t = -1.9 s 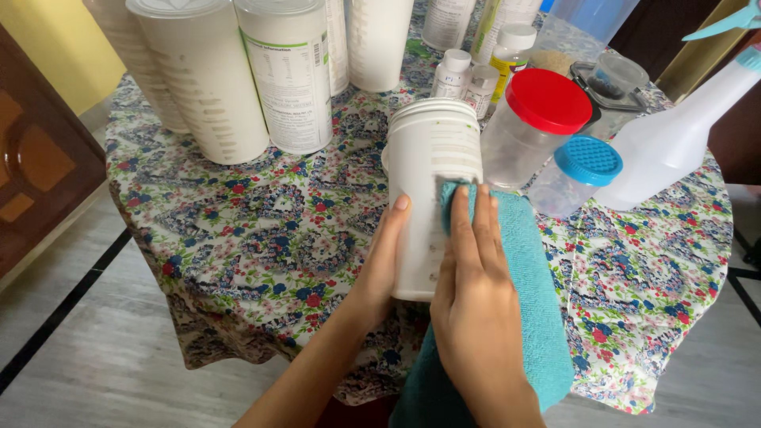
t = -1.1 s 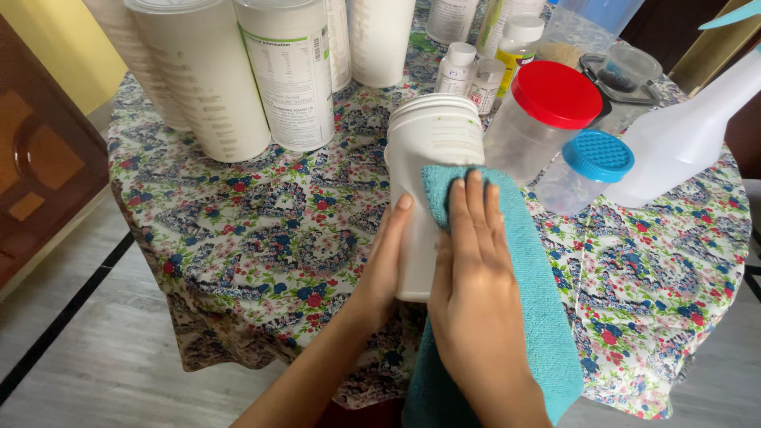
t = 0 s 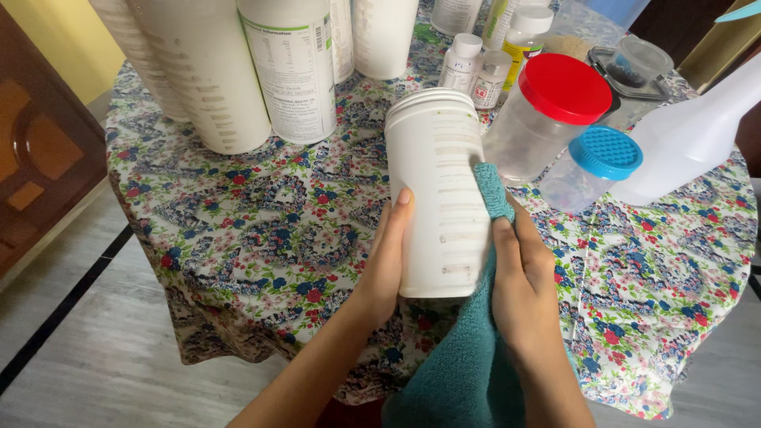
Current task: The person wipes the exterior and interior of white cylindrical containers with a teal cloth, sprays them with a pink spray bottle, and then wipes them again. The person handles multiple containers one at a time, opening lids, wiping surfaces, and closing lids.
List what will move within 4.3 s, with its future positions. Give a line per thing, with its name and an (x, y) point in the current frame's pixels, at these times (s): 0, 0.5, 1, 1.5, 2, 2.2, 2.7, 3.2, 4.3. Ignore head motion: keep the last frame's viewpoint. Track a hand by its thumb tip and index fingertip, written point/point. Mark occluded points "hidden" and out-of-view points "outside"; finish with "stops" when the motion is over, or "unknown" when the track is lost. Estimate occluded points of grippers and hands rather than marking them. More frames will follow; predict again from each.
white ribbed container: (439, 194) (435, 184) (428, 183) (431, 190) (441, 197) (430, 192) (427, 191) (406, 186) (466, 209)
teal cloth: (466, 339) (529, 304) (527, 303) (459, 338) (468, 343) (527, 314) (462, 311) (466, 349) (486, 337)
left hand: (401, 194)/(411, 193) (410, 199)/(416, 191) (403, 196)/(420, 188) (403, 194)/(421, 185) (414, 203)/(416, 194) (417, 204)/(419, 189) (414, 202)/(409, 190) (415, 212)/(363, 170) (483, 149)/(447, 81)
right hand: (501, 216)/(492, 184) (462, 259)/(466, 199) (449, 262)/(460, 200) (475, 225)/(489, 173) (502, 198)/(515, 191) (455, 234)/(473, 176) (487, 153)/(486, 113) (486, 233)/(466, 237) (533, 196)/(553, 166)

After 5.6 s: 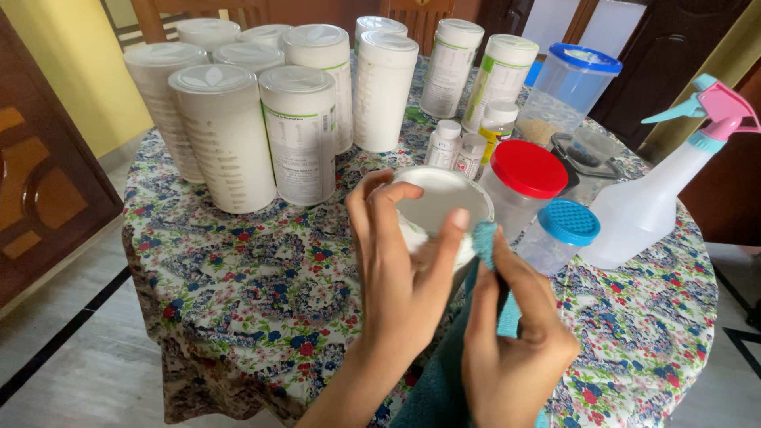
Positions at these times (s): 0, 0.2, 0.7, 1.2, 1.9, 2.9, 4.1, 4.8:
white ribbed container: (438, 244) (445, 258) (440, 255) (433, 247) (370, 223) (317, 199) stops
white round lid of ribbed container: hidden hidden hidden hidden (418, 225) (428, 221) (413, 276) (415, 273)
teal cloth: (452, 357) (451, 361) (438, 368) (439, 371) (443, 364) (453, 350) (423, 351) (428, 359)
left hand: (448, 220)/(416, 199) (440, 221)/(419, 202) (420, 211)/(414, 195) (419, 206)/(398, 186) (369, 181)/(338, 170) (438, 236)/(430, 226) (399, 248)/(420, 249) (393, 247)/(416, 243)
right hand: (490, 272)/(503, 242) (495, 273)/(507, 240) (493, 280)/(504, 241) (481, 263)/(488, 230) (494, 275)/(486, 260) (486, 267)/(486, 264) (420, 283)/(406, 252) (427, 284)/(411, 254)

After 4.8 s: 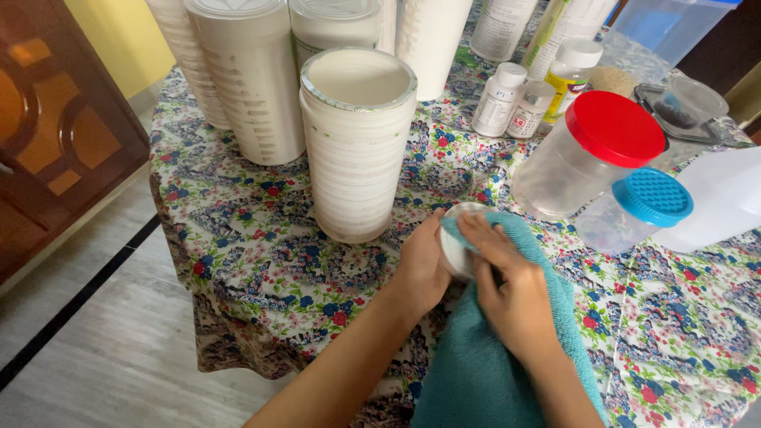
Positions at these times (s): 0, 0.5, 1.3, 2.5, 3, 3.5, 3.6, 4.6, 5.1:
white ribbed container: (357, 147) (357, 147) (357, 147) (364, 174) (389, 181) (405, 180) (406, 181) (404, 174) (408, 139)
white round lid of ribbed container: (460, 241) (491, 226) (493, 215) (361, 72) (392, 84) (411, 80) (410, 83) (416, 82) (415, 50)
teal cloth: (485, 351) (494, 346) (481, 336) (475, 273) stops
left hand: (437, 210)/(463, 208) (448, 201)/(454, 184) (491, 187)/(495, 162) (380, 161)/(308, 46) (406, 174)/(353, 66) (428, 171)/(363, 69) (428, 170)/(367, 71) (430, 161)/(375, 62) (426, 116)/(353, 31)
right hand: (479, 258)/(464, 221) (524, 237)/(545, 211) (493, 249)/(496, 204) (343, 123)/(356, 52) (384, 138)/(383, 67) (379, 122)/(459, 23) (381, 119)/(465, 27) (392, 133)/(463, 53) (383, 78)/(448, 29)

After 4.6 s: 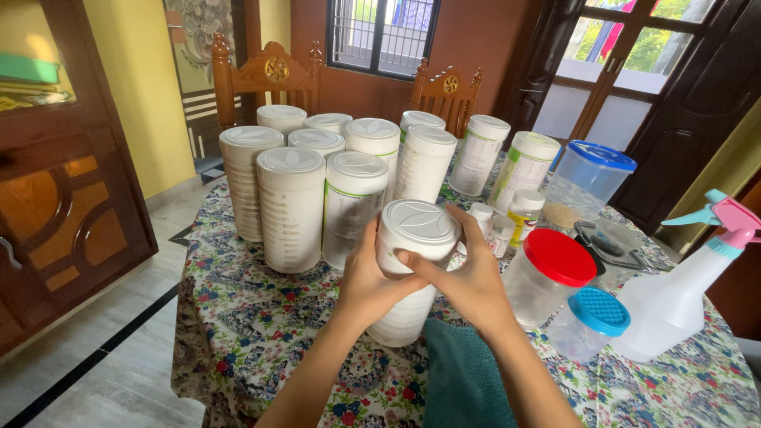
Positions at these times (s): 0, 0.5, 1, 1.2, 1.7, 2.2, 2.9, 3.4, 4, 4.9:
white ribbed container: (407, 283) (408, 253) (418, 238) stops
white round lid of ribbed container: (419, 225) (415, 201) (423, 191) stops
white container with green label: (478, 158) (478, 158) (478, 158) (478, 158) (478, 158) (478, 155) (534, 113) (557, 213) (414, 334) (466, 347)
white round lid of labelled container: (489, 126) (489, 126) (489, 126) (489, 126) (489, 126) (479, 123) (552, 49) (578, 132) (437, 265) (481, 284)
left hand: (431, 278)/(393, 212) (425, 245)/(377, 191) (470, 209)/(445, 168) (461, 200)/(447, 168) (444, 188)/(440, 179) (455, 197)/(443, 177) (507, 194)/(479, 138) (575, 275)/(496, 175) (432, 385)/(385, 273) (485, 402)/(451, 294)
right hand: (407, 261)/(449, 210) (398, 222)/(437, 192) (471, 161)/(478, 160) (484, 147)/(500, 134) (476, 152)/(498, 108) (464, 141)/(491, 110) (532, 84)/(586, 33) (561, 184)/(634, 109) (415, 321)/(457, 264) (464, 329)/(471, 260)

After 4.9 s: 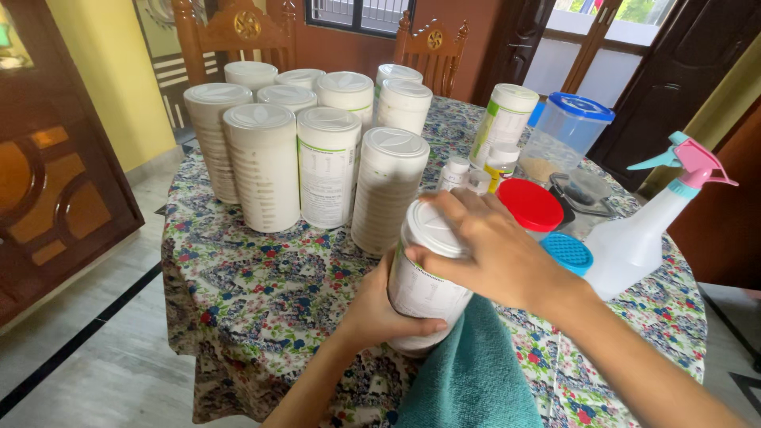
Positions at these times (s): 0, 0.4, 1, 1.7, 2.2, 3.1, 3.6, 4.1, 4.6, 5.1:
white container with green label: (428, 285) (423, 290) (426, 286) (428, 285) (433, 278) (434, 265) stops
white round lid of labelled container: (440, 228) (433, 239) (434, 218) (442, 230) (539, 256) (517, 312) stops
spray bottle with pink trigger head: (630, 238) (630, 238) (630, 238) (630, 238) (630, 238) (630, 238) (630, 238) (640, 234) (702, 254) (705, 357)
left hand: (439, 326)/(414, 239) (431, 328)/(414, 244) (437, 326)/(419, 246) (440, 326)/(416, 240) (438, 323)/(415, 243) (472, 263)/(413, 187) (704, 213)/(652, 183) (675, 196)/(656, 187) (749, 196)/(728, 179) (680, 272)/(680, 240)
right hand: (417, 260)/(427, 203) (410, 251)/(401, 241) (408, 223)/(390, 257) (474, 275)/(388, 203) (530, 297)/(538, 219) (598, 285)/(606, 280) (672, 215)/(720, 208) (658, 203)/(660, 180) (704, 201)/(714, 174) (693, 268)/(680, 248)

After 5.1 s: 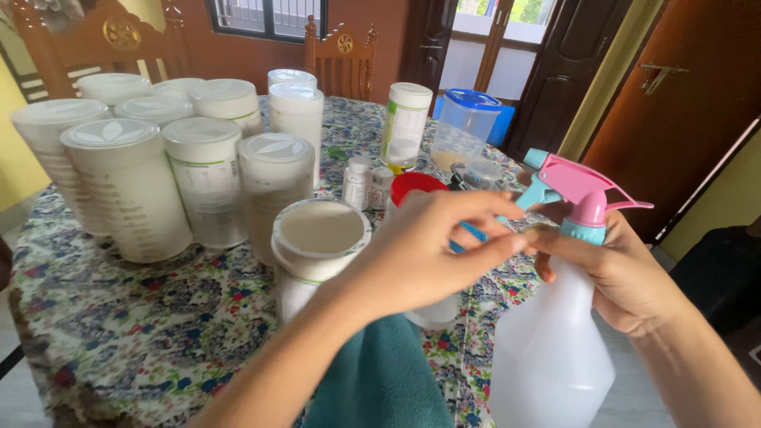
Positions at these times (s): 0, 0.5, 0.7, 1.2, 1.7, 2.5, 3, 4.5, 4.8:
white container with green label: (316, 264) (316, 279) (316, 282) (285, 275) (295, 270) (306, 268) (309, 260) stops
spray bottle with pink trigger head: (559, 321) (479, 403) (467, 400) (477, 399) (463, 397) (460, 394) (494, 360) (531, 204) (533, 208)
left hand: (509, 247)/(514, 216) (277, 270)/(309, 238) (271, 265)/(296, 243) (259, 260)/(275, 236) (264, 248)/(282, 218) (310, 242)/(313, 228) (433, 391)/(418, 309) (538, 225)/(531, 199) (531, 222)/(522, 201)
right hand: (539, 239)/(529, 222) (400, 309)/(401, 305) (397, 301)/(395, 303) (395, 314)/(399, 296) (370, 314)/(379, 287) (361, 311)/(379, 315) (440, 253)/(432, 254) (523, 181)/(546, 181) (527, 189)/(548, 188)

